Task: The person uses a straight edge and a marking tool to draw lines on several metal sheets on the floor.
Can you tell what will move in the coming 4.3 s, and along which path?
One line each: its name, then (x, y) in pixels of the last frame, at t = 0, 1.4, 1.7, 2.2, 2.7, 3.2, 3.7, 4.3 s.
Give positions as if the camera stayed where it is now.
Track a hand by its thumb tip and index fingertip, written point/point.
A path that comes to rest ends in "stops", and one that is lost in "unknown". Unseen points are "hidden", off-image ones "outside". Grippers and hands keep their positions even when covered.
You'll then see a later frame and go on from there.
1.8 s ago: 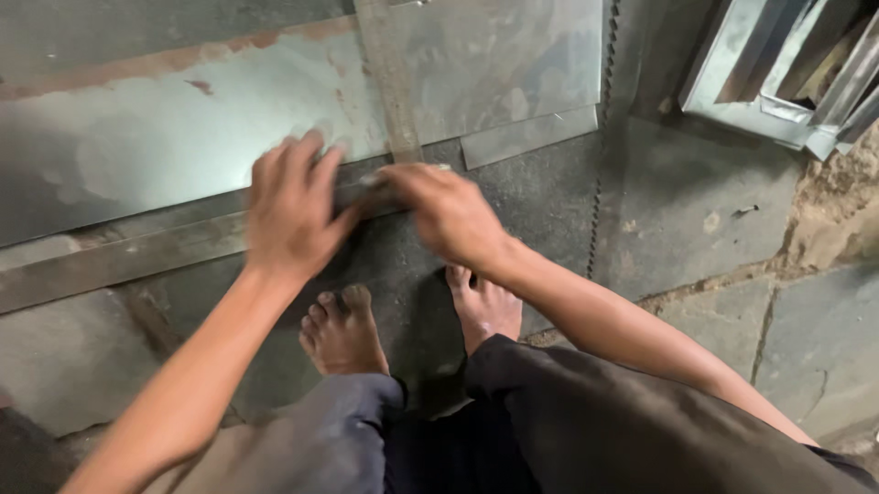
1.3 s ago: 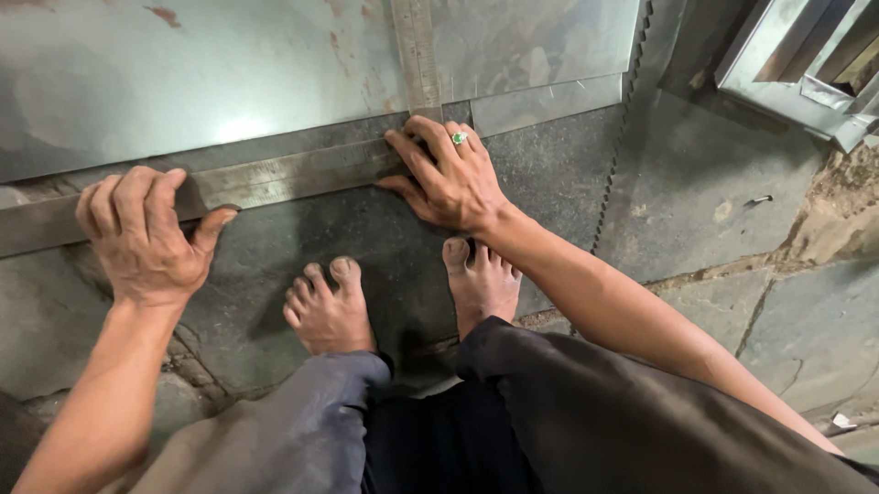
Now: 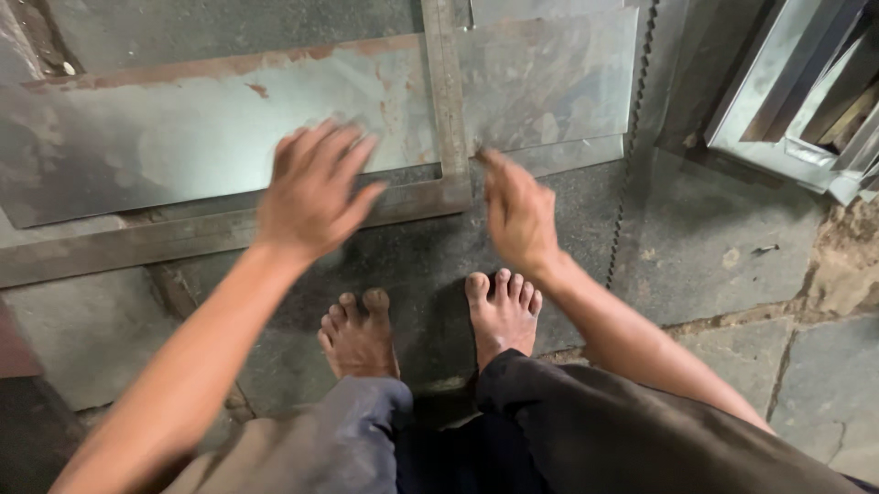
L-shaped steel square ruler: (247, 228) (319, 218) (318, 220) (305, 216) (315, 211) (277, 222) (288, 221) (320, 219)
small metal scriber: (479, 155) hidden (422, 199) (426, 194) (468, 173) hidden hidden (430, 203)
left hand: (386, 195)/(366, 131) (276, 250)/(232, 217) (279, 251)/(235, 221) (282, 242)/(243, 211) (352, 214)/(325, 148) (450, 187)/(439, 83) (459, 189)/(446, 75) (294, 267)/(251, 217)
right hand: (484, 172)/(484, 133) (425, 222)/(434, 180) (427, 222)/(435, 181) (429, 217)/(439, 176) (485, 190)/(483, 155) (489, 154)/(491, 104) (483, 152)/(473, 90) (451, 223)/(451, 185)

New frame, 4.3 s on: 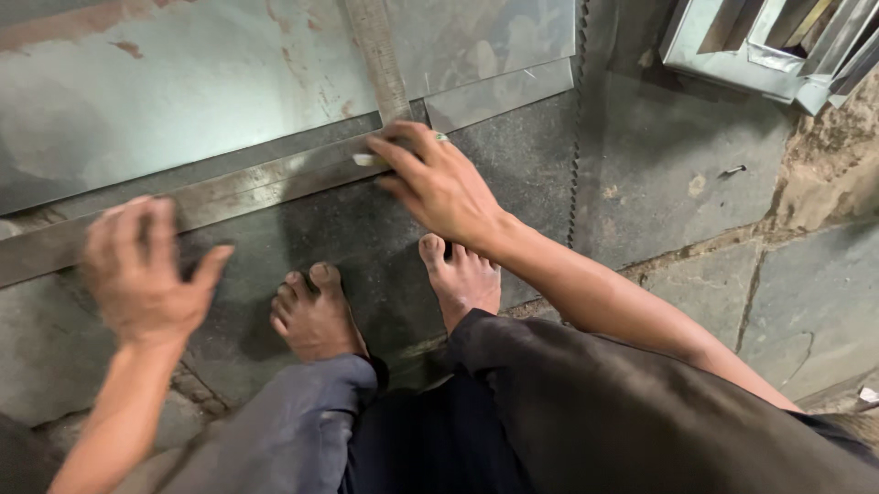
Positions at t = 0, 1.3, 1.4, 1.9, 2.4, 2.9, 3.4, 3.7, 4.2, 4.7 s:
L-shaped steel square ruler: (240, 192) (236, 198) (238, 197) (217, 198) (206, 205) (199, 206) (238, 196) (252, 197) (255, 195) (247, 197)
small metal scriber: (365, 161) hidden hidden hidden outside (380, 79) (355, 155) (381, 152) stops
left hand: (233, 248)/(170, 199) (180, 244)/(124, 218) (184, 241)/(126, 216) (188, 235)/(130, 202) (386, 122)/outside (397, 130)/outside (207, 247)/(142, 210) (207, 241)/(142, 213) (205, 239)/(139, 213) (214, 232)/(151, 208)
right hand: (392, 180)/(384, 137) (366, 181)/(368, 132) (366, 181)/(368, 133) (379, 174)/(374, 126) (415, 15)/outside (436, 153)/(415, 95) (365, 190)/(359, 135) (381, 179)/(387, 131) stops

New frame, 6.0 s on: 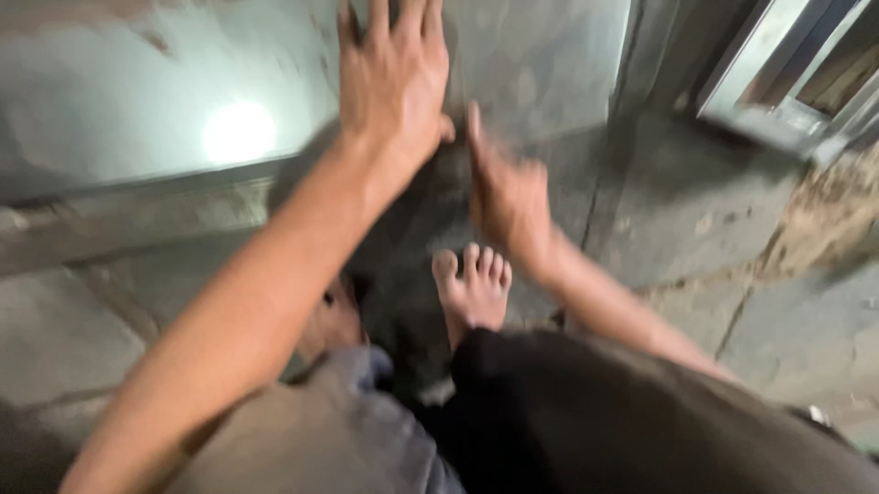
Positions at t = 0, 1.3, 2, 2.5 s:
L-shaped steel square ruler: (233, 206) (310, 106) outside outside
small metal scriber: hidden hidden (591, 85) (387, 49)
long rust-edged metal sheet: (302, 75) (346, 13) (389, 51) (389, 51)
small grey metal sheet: hidden (616, 69) (642, 52) (642, 52)
left hand: (451, 131)/outside (175, 202)/(124, 172) (208, 71)/(181, 10) (249, 42)/outside
right hand: (479, 162)/(469, 84) outside (585, 102)/(574, 89) (386, 56)/(383, 20)

